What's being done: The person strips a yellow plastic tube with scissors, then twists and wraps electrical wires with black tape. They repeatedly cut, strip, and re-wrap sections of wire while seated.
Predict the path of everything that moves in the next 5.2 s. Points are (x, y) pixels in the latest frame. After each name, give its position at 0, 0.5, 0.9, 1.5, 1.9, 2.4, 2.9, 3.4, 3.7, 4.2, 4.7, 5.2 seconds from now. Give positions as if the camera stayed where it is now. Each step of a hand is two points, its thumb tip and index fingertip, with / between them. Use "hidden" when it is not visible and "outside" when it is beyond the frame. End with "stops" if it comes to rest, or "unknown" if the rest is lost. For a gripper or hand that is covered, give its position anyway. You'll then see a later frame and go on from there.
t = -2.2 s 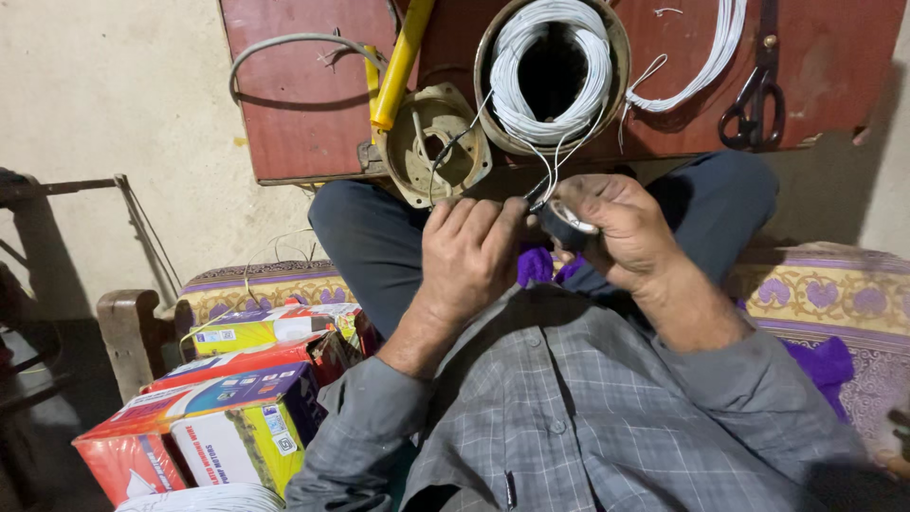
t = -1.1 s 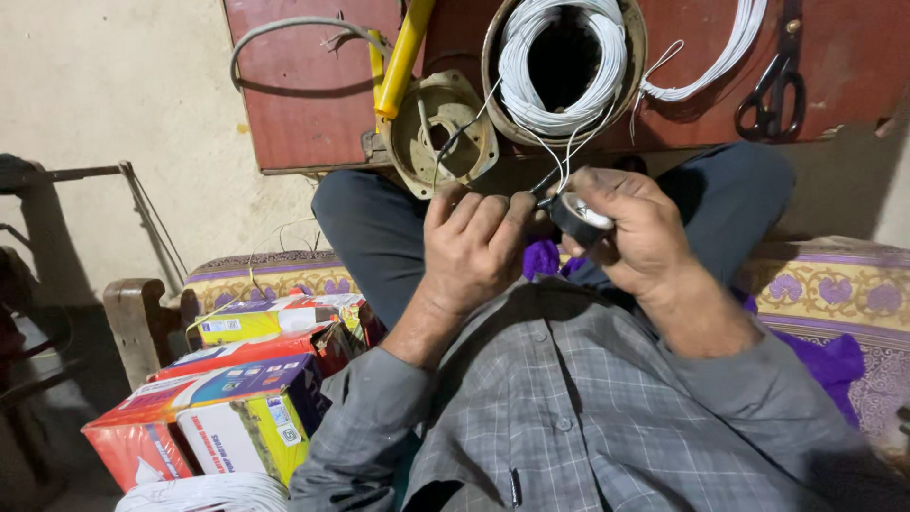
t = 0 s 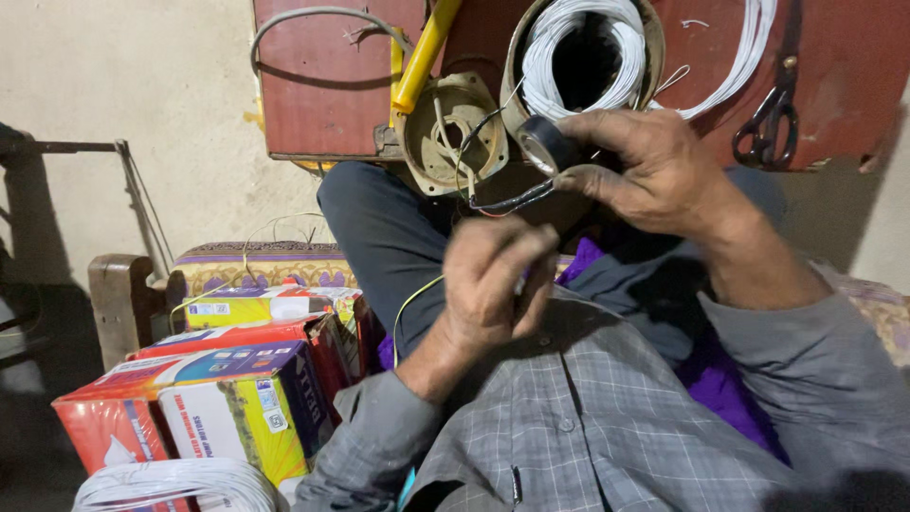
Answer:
black electrical tape roll: (546, 146) (540, 153) (541, 168) (552, 183) (543, 170) (562, 210) (555, 219) (547, 202) (528, 165) (553, 226) (530, 224) (532, 170)
black-taped wire splice: (518, 201) (508, 203) (509, 197) (518, 195) (519, 186) (517, 195) (506, 196) (502, 198) (503, 201) (514, 203) (501, 209) (506, 204)
left hand: (548, 258)/(547, 238) (558, 232)/(509, 140) (543, 222)/(527, 148) (552, 210)/(541, 168) (540, 200)/(536, 149) (549, 201)/(551, 175) (545, 205)/(556, 202) (533, 196)/(547, 207) (523, 230)/(505, 197) (533, 224)/(536, 176) (533, 221)/(550, 233) (528, 253)/(504, 150)
right hand: (562, 182)/(546, 138) (544, 162)/(553, 131) (554, 177)/(552, 154) (576, 184)/(563, 174) (577, 172)/(562, 163) (569, 186)/(554, 177) (566, 187)/(551, 176) (560, 198)/(558, 175) (541, 185)/(561, 175) (556, 202)/(545, 191) (558, 210)/(547, 195) (526, 191)/(564, 194)

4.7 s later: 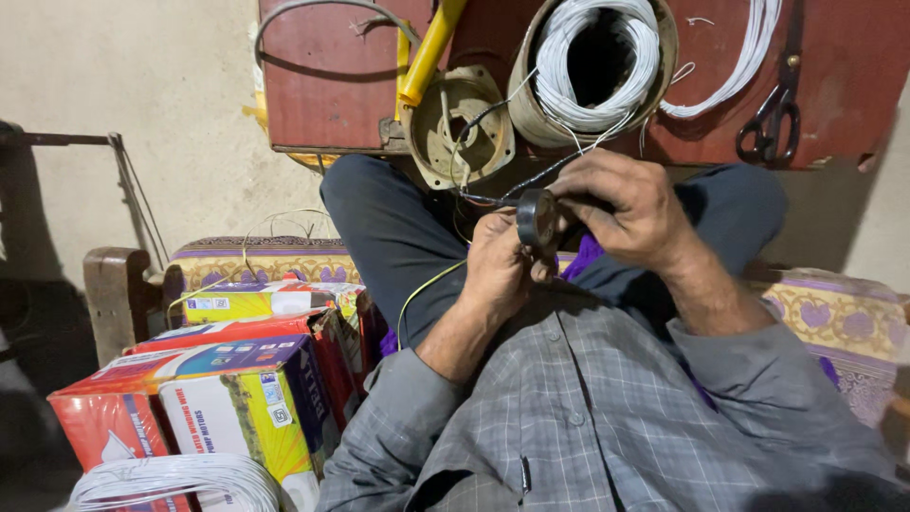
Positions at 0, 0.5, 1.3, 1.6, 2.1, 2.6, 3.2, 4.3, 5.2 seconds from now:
black electrical tape roll: (537, 219) (542, 164) (566, 216) (567, 220) (561, 230) (542, 226) (549, 195) (544, 215) (559, 241)
black-taped wire splice: (509, 203) (515, 198) (531, 202) (531, 203) (530, 208) (513, 211) (526, 205) (515, 205) (539, 213)
left hand: (541, 216)/(558, 228) (536, 247)/(513, 144) (535, 211)/(555, 158) (529, 216)/(539, 151) (547, 226)/(555, 210) (547, 230)/(550, 247) (519, 233)/(538, 152) (535, 210)/(549, 231) (547, 234)/(560, 214)
right hand: (566, 205)/(556, 189) (536, 184)/(573, 189) (572, 207)/(560, 187) (567, 205)/(559, 187) (562, 208)/(551, 195) (569, 213)/(556, 198) (545, 187)/(576, 194) (570, 229)/(569, 203) (575, 222)/(562, 203)

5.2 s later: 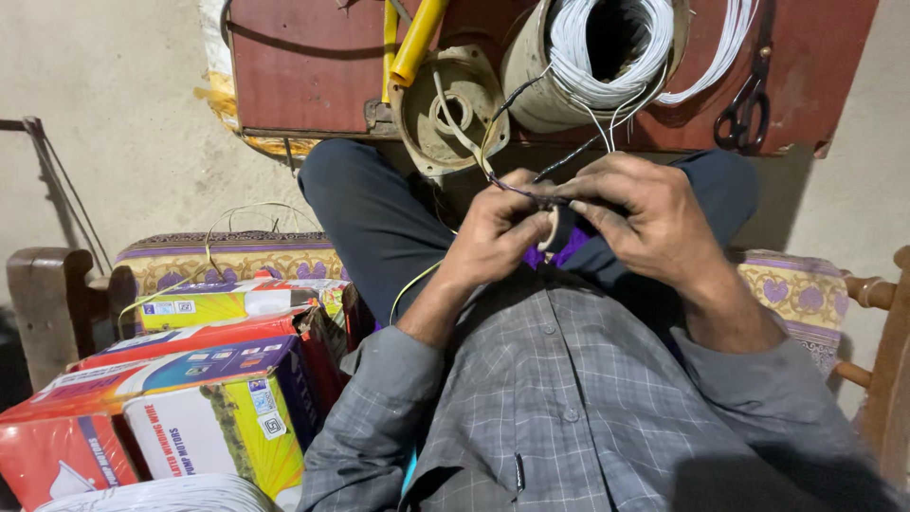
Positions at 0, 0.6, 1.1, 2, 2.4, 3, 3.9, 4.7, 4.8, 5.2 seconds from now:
black electrical tape roll: (557, 228) (558, 159) (562, 204) (562, 172) (563, 189) (524, 219) (567, 182) (531, 227) (530, 226) (545, 176)
black-taped wire splice: (543, 198) (534, 179) (541, 187) (539, 182) (543, 196) (546, 197) (541, 191) (546, 201) stops
left hand: (545, 220)/(558, 200) (533, 191)/(542, 129) (549, 209)/(561, 167) (543, 172)/(567, 188) (538, 217)/(571, 168) (526, 208)/(545, 220) (536, 214)/(578, 156) (532, 211)/(553, 212) (529, 212)/(549, 216) (536, 174)/(573, 189)
right hand: (580, 207)/(567, 187) (551, 193)/(577, 179) (560, 173)/(588, 183) (563, 197)/(586, 184) (557, 187)/(581, 190) (564, 210)/(559, 192) (553, 187)/(581, 193) (563, 213)/(560, 195) (568, 213)/(565, 195) (542, 208)/(574, 195)

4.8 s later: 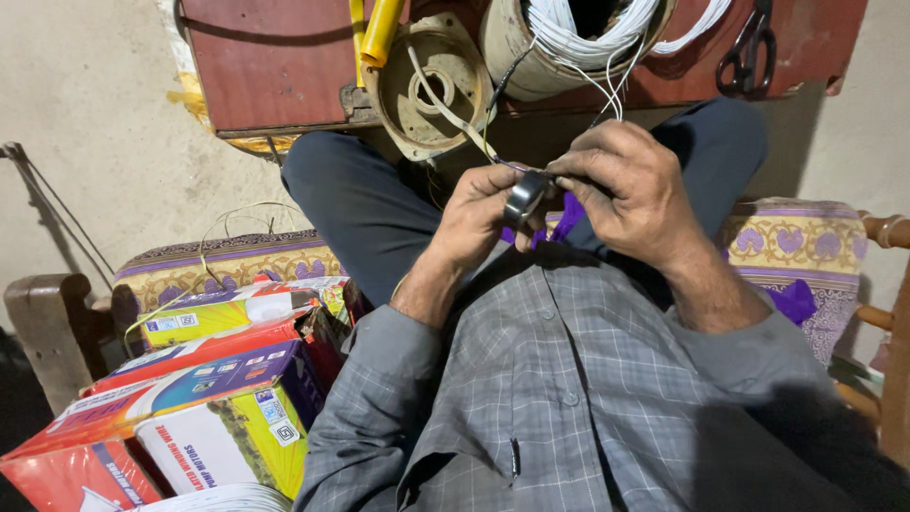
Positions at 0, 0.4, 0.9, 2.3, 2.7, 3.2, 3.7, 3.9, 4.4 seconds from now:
black electrical tape roll: (528, 202) (539, 147) (558, 165) (546, 138) (538, 190) (565, 296) (658, 163) (666, 181) (638, 204)
black-taped wire splice: (545, 174) (544, 175) (544, 177) (551, 148) (552, 155) (555, 133) (555, 151) (557, 144) (556, 153)
left hand: (525, 188)/(547, 190) (530, 146)/(570, 157) (536, 177)/(572, 136) (511, 156)/(521, 111) (511, 170)/(506, 123) (503, 150)/(495, 144) (511, 175)/(504, 155) (506, 171)/(505, 147) (509, 166)/(513, 152)
right hand: (566, 185)/(562, 166) (538, 183)/(571, 165) (564, 189)/(577, 172) (552, 150)/(551, 103) (533, 178)/(523, 159) (559, 281)/(537, 279) (678, 136)/(646, 137) (683, 155)/(653, 150) (652, 189)/(632, 166)

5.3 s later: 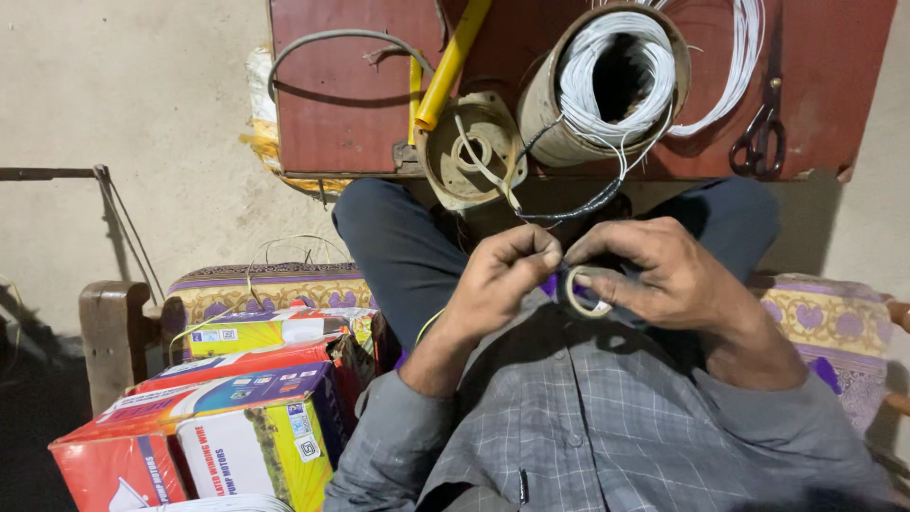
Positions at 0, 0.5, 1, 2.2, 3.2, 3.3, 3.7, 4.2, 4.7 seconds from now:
black electrical tape roll: (589, 290) (735, 144) (712, 96) (700, 93) stops
small flat yellow plastic piece: (415, 97) (415, 97) (415, 97) (425, 86) (410, 106) (409, 103) (428, 116) (476, 147) (409, 127)
left hand: (555, 256)/(555, 266) outside outside (424, 116)/(408, 112) (389, 118)/(384, 110) (388, 122)/(381, 109) (390, 130)/(384, 125) (498, 205)/(505, 199) (386, 158)/(385, 151)
right hand: (590, 285)/(578, 261) (756, 139)/(768, 130) (716, 92)/(727, 83) (747, 170)/(754, 161) (720, 169)/(735, 168) (716, 168)/(730, 166) (695, 174)/(707, 166) (591, 168)/(585, 149) (670, 182)/(662, 174)

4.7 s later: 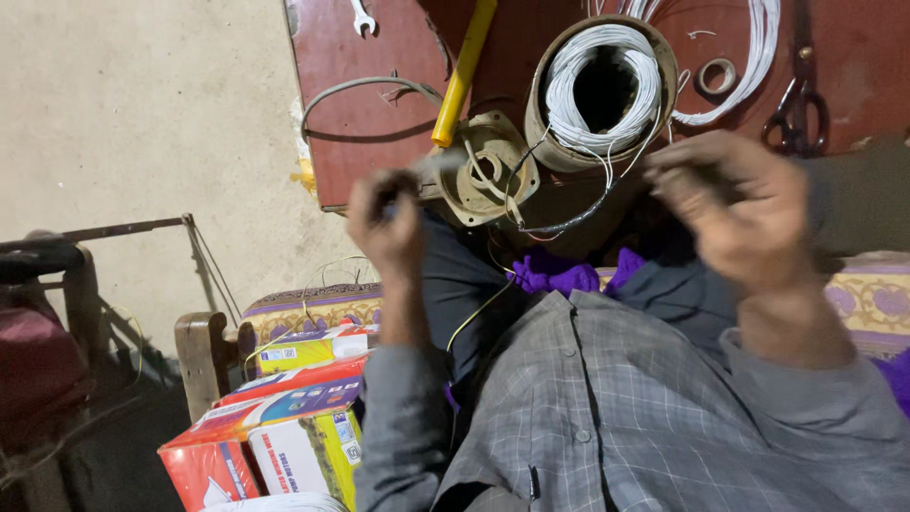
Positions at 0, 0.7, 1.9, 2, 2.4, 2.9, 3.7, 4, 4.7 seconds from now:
black-handled scissors: (802, 82) (802, 82) (805, 83) (805, 81) (805, 82) (819, 95) (748, 155) (500, 233) (462, 230)
long yellow plastic tube: (465, 68) (467, 60) (473, 84) (460, 78) (444, 96) (439, 130) (414, 99) (423, 86) (412, 100)
small flat yellow plastic piece: (416, 157) (375, 144) (375, 144) (375, 144) (375, 144) (375, 144) hidden hidden hidden
left hand: (405, 185)/(403, 179) (449, 117)/(428, 102) (470, 120)/(447, 88) (464, 117)/(440, 88) (438, 123)/(421, 107) (473, 80)/(469, 76) (385, 55)/(381, 62) (396, 37)/(399, 42) (399, 58)/(397, 48)
right hand: (670, 181)/(664, 173) (807, 144)/(807, 134) (784, 122)/(804, 116) (779, 121)/(805, 114) (775, 120)/(810, 99) (772, 130)/(836, 110) (781, 224)/(716, 201) (562, 260)/(529, 264) (504, 231)/(479, 247)

